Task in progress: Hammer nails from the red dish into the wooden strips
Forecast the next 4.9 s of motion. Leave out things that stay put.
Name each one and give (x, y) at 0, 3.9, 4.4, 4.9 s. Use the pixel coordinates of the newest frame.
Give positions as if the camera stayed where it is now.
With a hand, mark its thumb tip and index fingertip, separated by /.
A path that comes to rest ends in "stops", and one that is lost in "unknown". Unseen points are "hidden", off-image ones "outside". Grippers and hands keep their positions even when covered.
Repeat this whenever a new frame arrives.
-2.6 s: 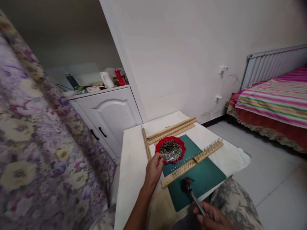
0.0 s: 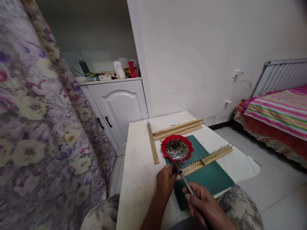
claw hammer with steel shaft: (185, 181) hidden hidden (197, 192)

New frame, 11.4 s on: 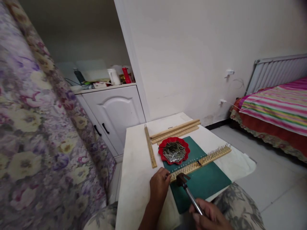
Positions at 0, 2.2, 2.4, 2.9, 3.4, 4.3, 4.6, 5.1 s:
claw hammer with steel shaft: hidden hidden hidden hidden (208, 201) (204, 215) stops
small metal nail: hidden hidden hidden hidden (197, 206) (175, 197) (174, 179) (175, 178)
left hand: (169, 176)/(170, 177) (171, 156)/(173, 156) (174, 153)/(173, 155) (174, 152)/(175, 154) (189, 202)/(187, 203) (178, 198)/(178, 199) (174, 180)/(175, 182) (176, 179)/(177, 182)

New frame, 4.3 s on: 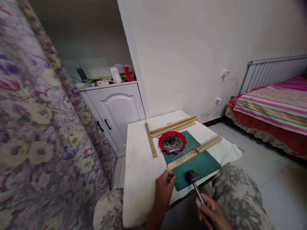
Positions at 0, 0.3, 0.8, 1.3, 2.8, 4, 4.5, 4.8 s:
claw hammer with steel shaft: (197, 189) (197, 189) (197, 189) (193, 179) hidden (197, 181) stops
small metal nail: (173, 177) (172, 163) (173, 163) (174, 163) (169, 164) hidden hidden hidden
small metal nail: hidden hidden hidden hidden hidden (170, 148) (165, 167) (168, 165)
left hand: (175, 177)/(176, 179) (172, 163)/(173, 165) (174, 164)/(175, 166) (174, 164)/(176, 166) (167, 162)/(169, 163) (169, 149)/(171, 150) (164, 168)/(167, 171) (167, 166)/(170, 167)
right hand: (197, 200)/(199, 209) (197, 201)/(199, 209) (197, 201)/(199, 207) (195, 188)/(193, 190) unknown

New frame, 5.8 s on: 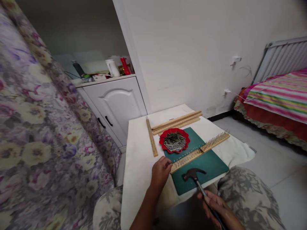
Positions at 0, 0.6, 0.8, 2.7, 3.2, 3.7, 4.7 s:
claw hammer with steel shaft: (200, 187) (192, 177) (182, 171) hidden hidden (197, 183) (198, 185)
small metal nail: hidden hidden hidden hidden hidden (171, 143) (170, 171)
left hand: (171, 165)/(172, 166) (172, 165)/(173, 168) (172, 165)/(173, 169) (172, 148)/(173, 150) (173, 148)/(173, 150) (170, 145)/(170, 146) (169, 172)/(171, 175)
right hand: (205, 196)/(200, 198) (194, 188)/(190, 186) (183, 181)/(180, 177) unknown

